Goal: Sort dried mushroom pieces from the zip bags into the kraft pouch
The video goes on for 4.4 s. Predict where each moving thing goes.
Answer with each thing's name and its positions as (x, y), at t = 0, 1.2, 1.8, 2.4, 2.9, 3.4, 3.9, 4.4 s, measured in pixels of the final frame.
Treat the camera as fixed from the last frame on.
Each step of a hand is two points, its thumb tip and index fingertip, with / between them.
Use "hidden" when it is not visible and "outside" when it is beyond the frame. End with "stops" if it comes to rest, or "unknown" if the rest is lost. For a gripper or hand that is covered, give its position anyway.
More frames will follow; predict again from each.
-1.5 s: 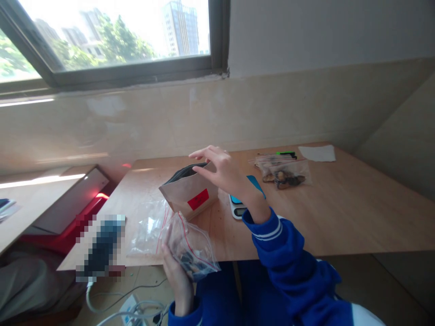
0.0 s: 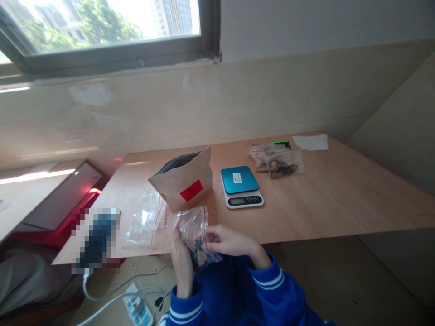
clear zip bag with red seal: (193, 235) (191, 234) (195, 237) (195, 237) (192, 237) (190, 237) (186, 238) (179, 242)
tan and black dried mushroom piece: hidden (203, 237) (201, 227) (190, 147) hidden hidden hidden hidden
small dark dried mushroom piece: hidden hidden hidden hidden hidden hidden (208, 253) (185, 179)
left hand: (174, 228)/(186, 224) (168, 230)/(172, 217) (172, 228)/(183, 214) (170, 228)/(179, 217) unknown
right hand: (202, 251)/(197, 247) (204, 232)/(202, 231) (207, 219)/(205, 215) (197, 138)/(197, 135) (193, 157)/(180, 157) (204, 236)/(198, 241) (204, 265)/(200, 263) (196, 180)/(186, 179)

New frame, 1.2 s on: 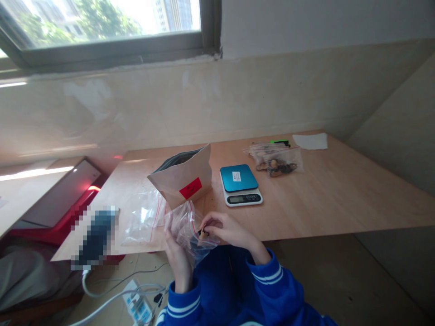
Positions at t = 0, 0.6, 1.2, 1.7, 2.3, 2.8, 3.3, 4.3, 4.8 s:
clear zip bag with red seal: (190, 232) (194, 234) (194, 235) (191, 234) (189, 234) (185, 235) (178, 239) (143, 220) (150, 214)
labelled zip bag of dark mushrooms: (283, 163) (283, 163) (283, 163) (283, 163) (283, 163) (283, 163) (283, 163) (280, 160) (298, 179)
tan and black dried mushroom piece: (202, 235) (200, 224) (189, 144) hidden hidden hidden hidden hidden hidden
small dark dried mushroom piece: hidden hidden hidden hidden hidden (207, 251) (185, 176) hidden hidden
left hand: (167, 227)/(171, 215) (171, 226)/(183, 212) (169, 226)/(178, 215) unknown
right hand: (203, 230)/(201, 229) (206, 216)/(204, 213) (197, 136)/(197, 132) (193, 154)/(179, 154) (203, 234)/(197, 238) (202, 262)/(199, 260) (195, 177)/(185, 177) (273, 170)/(278, 164) (298, 187)/(298, 178)

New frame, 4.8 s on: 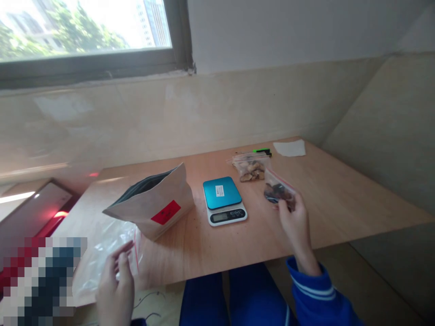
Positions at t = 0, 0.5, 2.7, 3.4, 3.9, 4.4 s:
labelled zip bag of dark mushrooms: (279, 191) (203, 261) (216, 269) (204, 272) (202, 268) (203, 273)
left hand: (127, 253)/(132, 246) (190, 255)/(196, 266) (197, 268)/(207, 249) (185, 265)/(188, 251) (184, 263)/(186, 252) (193, 270)/(192, 255)
right hand: (280, 200)/(280, 189) (225, 267)/(203, 266) (235, 236)/(232, 234) (210, 297)/(197, 264) (217, 287)/(207, 275) (208, 296)/(198, 267)

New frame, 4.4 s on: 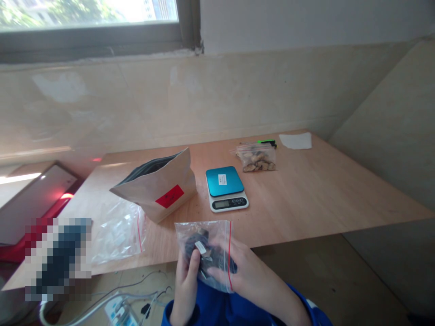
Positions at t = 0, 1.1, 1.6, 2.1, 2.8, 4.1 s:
labelled zip bag of dark mushrooms: (204, 253) (187, 248) (179, 249) (175, 248) (181, 246) (167, 242)
large round dried mushroom piece: hidden (194, 198) (153, 168) hidden hidden hidden
left hand: (194, 250)/(194, 237) (171, 245)/(181, 241) (164, 247)/(172, 238) (160, 247)/(165, 234) (164, 244)/(171, 234) (146, 250)/(155, 232)
right hand: (209, 272)/(200, 247) (198, 199)/(197, 182) (153, 168)/(139, 174) (182, 182)/(173, 195) (179, 249)/(170, 248) (184, 184)/(174, 194)

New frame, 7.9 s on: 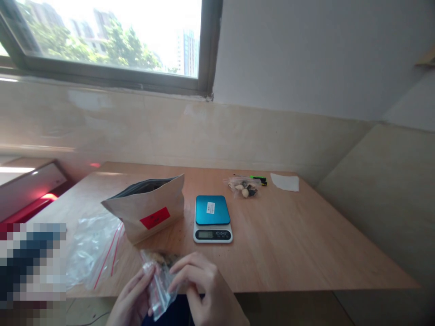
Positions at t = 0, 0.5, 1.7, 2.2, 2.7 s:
zip bag of tan mushrooms: (160, 281) (155, 285) (167, 268) (207, 266) (180, 270)
right hand: (187, 282)/(170, 299) (155, 318)/(161, 290) (199, 268)/(200, 280) (234, 241)/(232, 253) (204, 261)/(194, 254)

